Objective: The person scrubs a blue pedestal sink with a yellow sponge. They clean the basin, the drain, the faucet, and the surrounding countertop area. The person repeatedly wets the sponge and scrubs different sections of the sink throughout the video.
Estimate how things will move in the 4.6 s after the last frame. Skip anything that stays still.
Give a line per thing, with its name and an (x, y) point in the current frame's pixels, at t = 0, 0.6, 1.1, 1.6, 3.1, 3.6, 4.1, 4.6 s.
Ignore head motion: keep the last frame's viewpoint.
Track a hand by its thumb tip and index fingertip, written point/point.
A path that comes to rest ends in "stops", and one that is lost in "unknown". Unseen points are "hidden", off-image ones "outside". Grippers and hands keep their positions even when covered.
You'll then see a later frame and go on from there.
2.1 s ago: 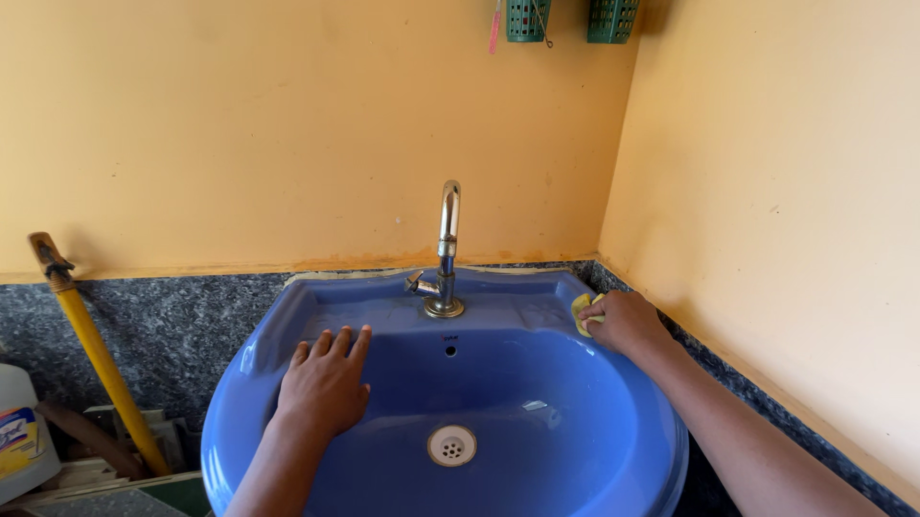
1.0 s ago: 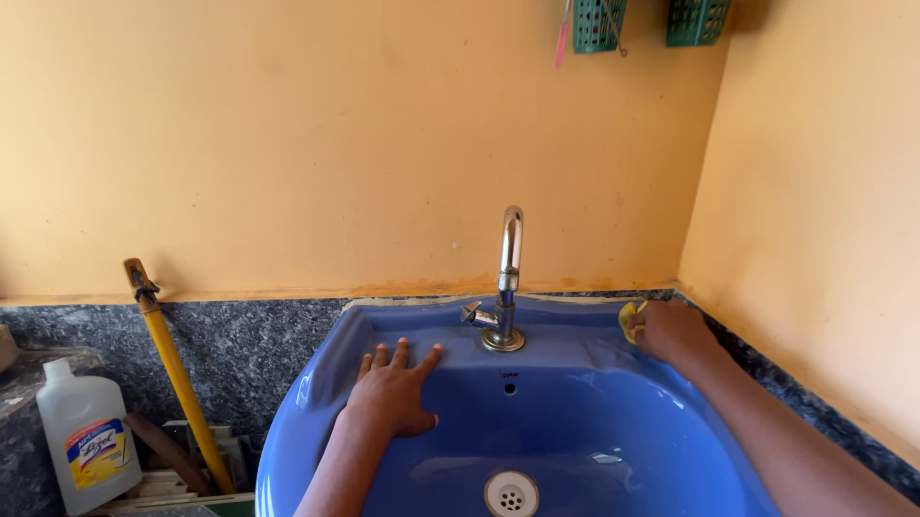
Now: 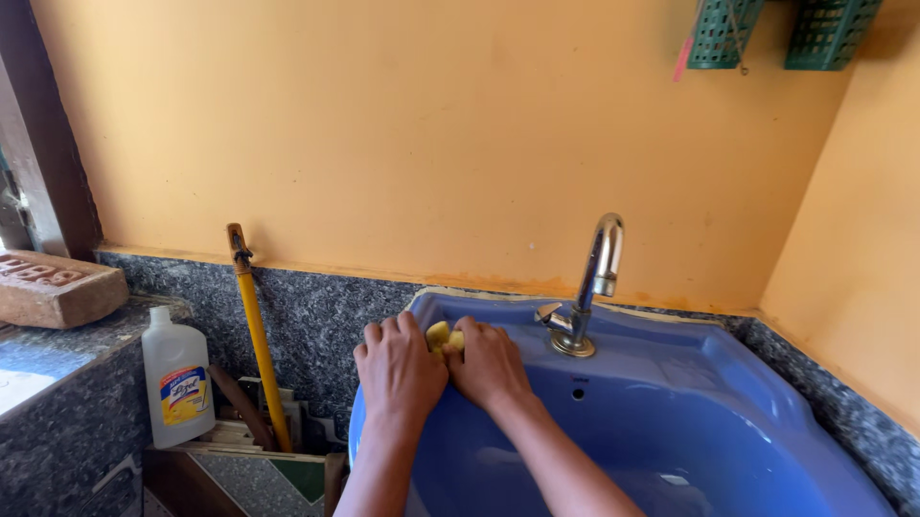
yellow sponge: (444, 339) (438, 331) (406, 317) (408, 307) (441, 299) (480, 296) (459, 321) (638, 350)
left hand: (436, 350)/(406, 327) (419, 323)/(404, 328) (386, 304)/(388, 317) (403, 306)/(389, 309) (437, 321)/(411, 332) (438, 319)/(412, 332) (437, 324)/(409, 332) (432, 329)/(400, 308)
right hand: (448, 348)/(462, 327) (440, 348)/(444, 326) (424, 339)/(423, 312) (412, 319)/(417, 325) (449, 314)/(443, 299) (496, 317)/(494, 308) (483, 334)/(467, 322) (637, 344)/(618, 324)

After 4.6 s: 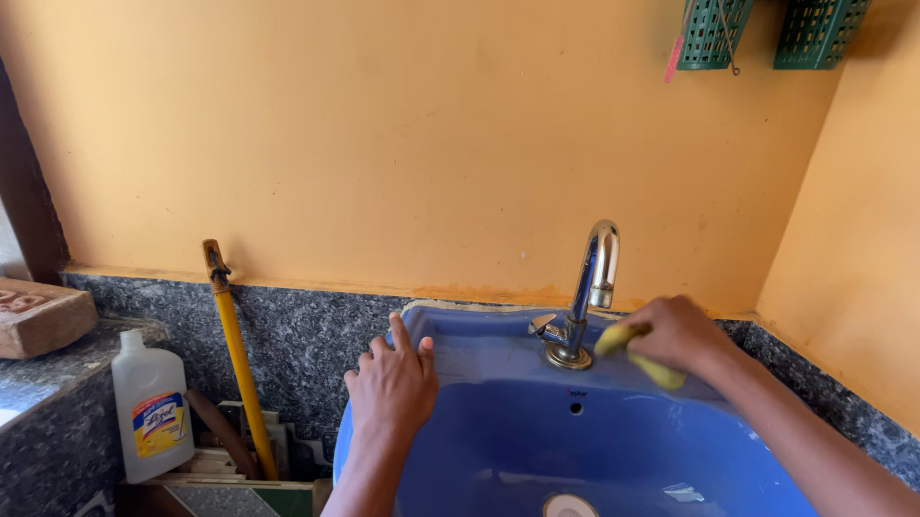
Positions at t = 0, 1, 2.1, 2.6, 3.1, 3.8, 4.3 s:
yellow sponge: (637, 353) (552, 310) (549, 307) (597, 319) (669, 331) (686, 360) (581, 377)
left hand: (425, 340)/(390, 320) (427, 338)/(402, 327) (432, 333)/(400, 322) (434, 339)/(398, 321) (438, 342)/(399, 322) (480, 383)/(462, 350) (506, 391)/(459, 374)
right hand: (636, 348)/(615, 327) (563, 309)/(543, 304) (579, 325)/(549, 302) (632, 332)/(585, 309) (710, 357)/(659, 329) (682, 380)/(680, 365) (569, 378)/(586, 378)

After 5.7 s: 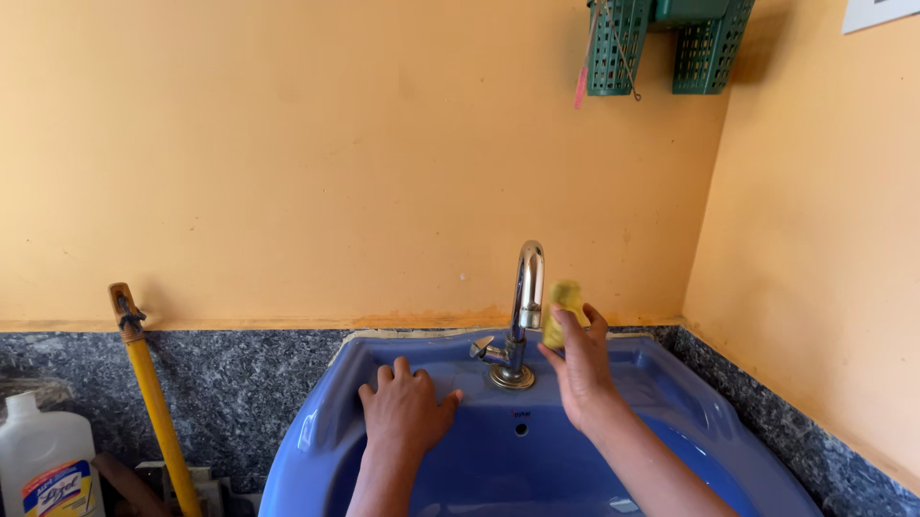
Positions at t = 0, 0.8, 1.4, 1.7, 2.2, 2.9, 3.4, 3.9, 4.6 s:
yellow sponge: (562, 314) (550, 251) (531, 248) (542, 239) (515, 317) (550, 347) (529, 364) (518, 356) (549, 345)
left hand: (458, 394)/(419, 389) (458, 391)/(422, 383) (457, 390)/(431, 385) (455, 390)/(434, 390) (456, 392)/(432, 383) stops
right hand: (558, 312)/(583, 307) (564, 240)/(558, 215) (514, 252)/(525, 222) (548, 226)/(539, 224) (505, 324)/(529, 293) (539, 361)/(554, 341) (497, 376)/(534, 335) (485, 364)/(529, 355) (525, 348)/(535, 344)

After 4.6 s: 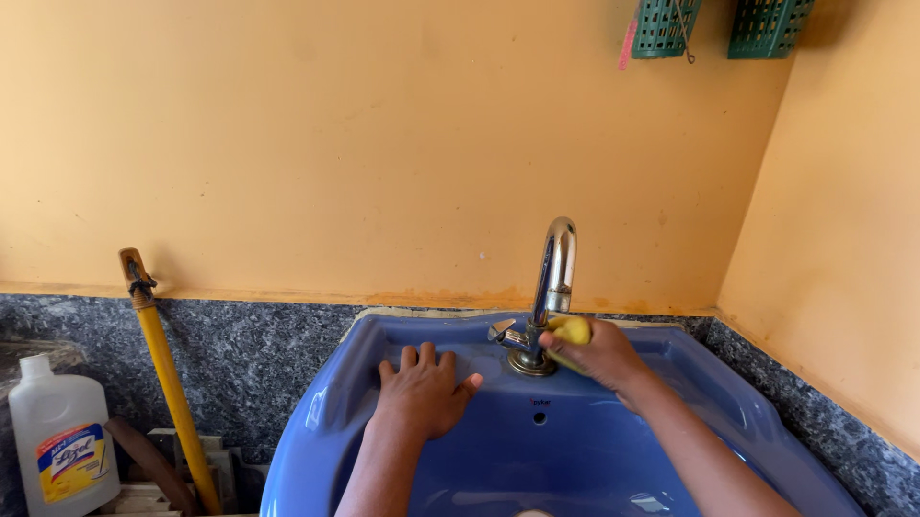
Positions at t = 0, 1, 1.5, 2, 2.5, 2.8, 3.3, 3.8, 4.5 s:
yellow sponge: (568, 337) (534, 330) (542, 335) (534, 322) (536, 332) (540, 321) (529, 329) (533, 332) (554, 378)
left hand: (477, 377)/(444, 367) (477, 381)/(443, 364) (477, 383)/(443, 365) (477, 382)/(443, 363) (477, 384)/(445, 366) (478, 383)/(446, 364) (476, 381)/(443, 364) (475, 381)/(443, 363) (473, 400)/(443, 355)
right hand: (542, 339)/(552, 336) (511, 317)/(530, 327) (520, 332)/(524, 331) (516, 312)/(526, 320) (517, 327)/(519, 319) (522, 312)/(527, 322) (512, 322)/(514, 321) (514, 331)/(528, 332) (543, 379)/(559, 371)

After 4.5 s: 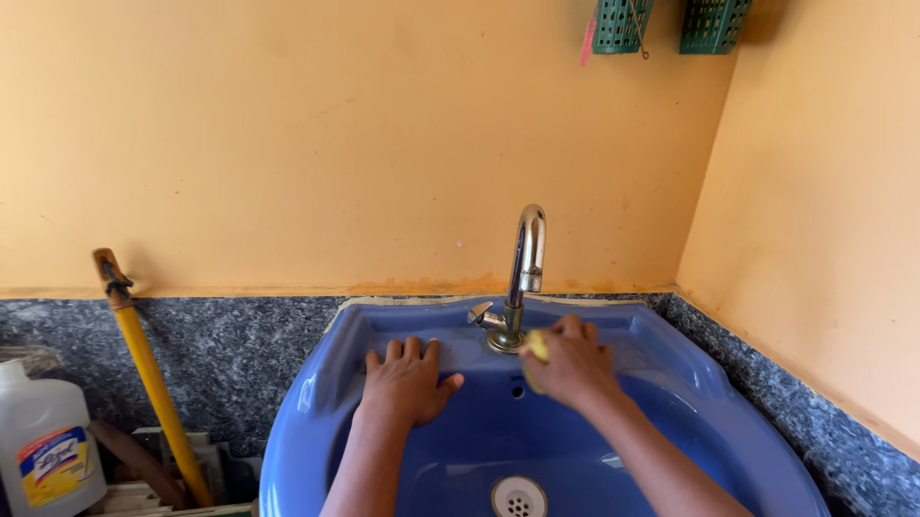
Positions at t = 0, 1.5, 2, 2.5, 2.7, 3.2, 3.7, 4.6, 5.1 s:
yellow sponge: (535, 353) outside (517, 491) (483, 513) (473, 512) (484, 488) (466, 471) (500, 382) (538, 373)
left hand: (461, 378)/(431, 339) outside/(442, 440) (435, 480)/(437, 441) (435, 440)/(433, 391) (435, 441)/(435, 366) (429, 460)/(438, 370) (455, 427)/(428, 372) (461, 407)/(429, 366) (440, 435)/(426, 355)
right hand: (525, 355)/(539, 347) outside/(539, 507) outside/(482, 458) outside/(457, 470) outside/(444, 465) outside/(463, 453) (476, 496)/(453, 445) (523, 403)/(493, 371) (558, 392)/(539, 366)

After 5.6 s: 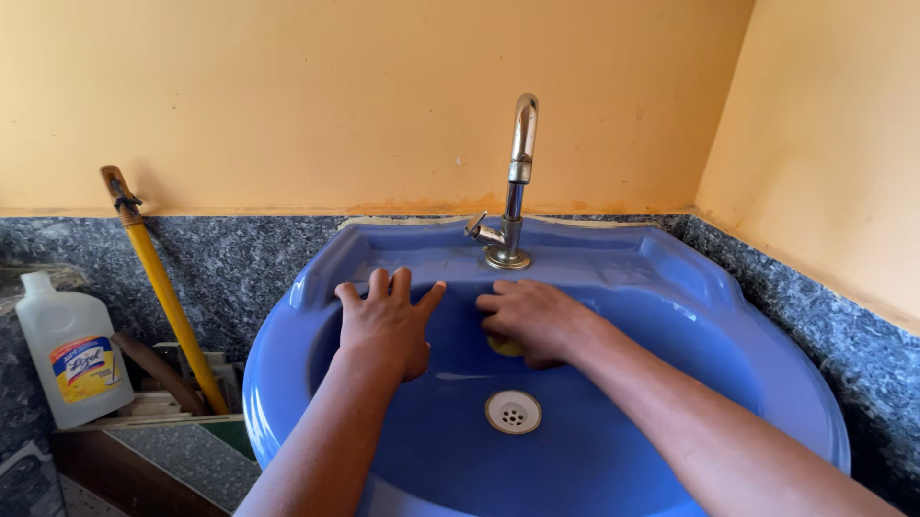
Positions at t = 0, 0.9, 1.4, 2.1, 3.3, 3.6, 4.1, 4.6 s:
yellow sponge: (505, 342) (517, 436) (526, 412) (445, 439) (561, 484) (634, 436) (637, 426) (604, 459)
left hand: (421, 350)/(438, 283) (407, 351)/(430, 280) (409, 345)/(434, 274) (415, 337)/(416, 282) (429, 320)/(405, 281) (428, 320)/(403, 284) (425, 326)/(400, 282) (425, 327)/(401, 280)
right hand: (527, 350)/(503, 338) (530, 444)/(519, 396) (539, 423)/(499, 381) (459, 451)/(411, 411) (520, 503)/(567, 472) (597, 453)/(612, 407) (639, 455)/(614, 409) (589, 476)/(583, 450)

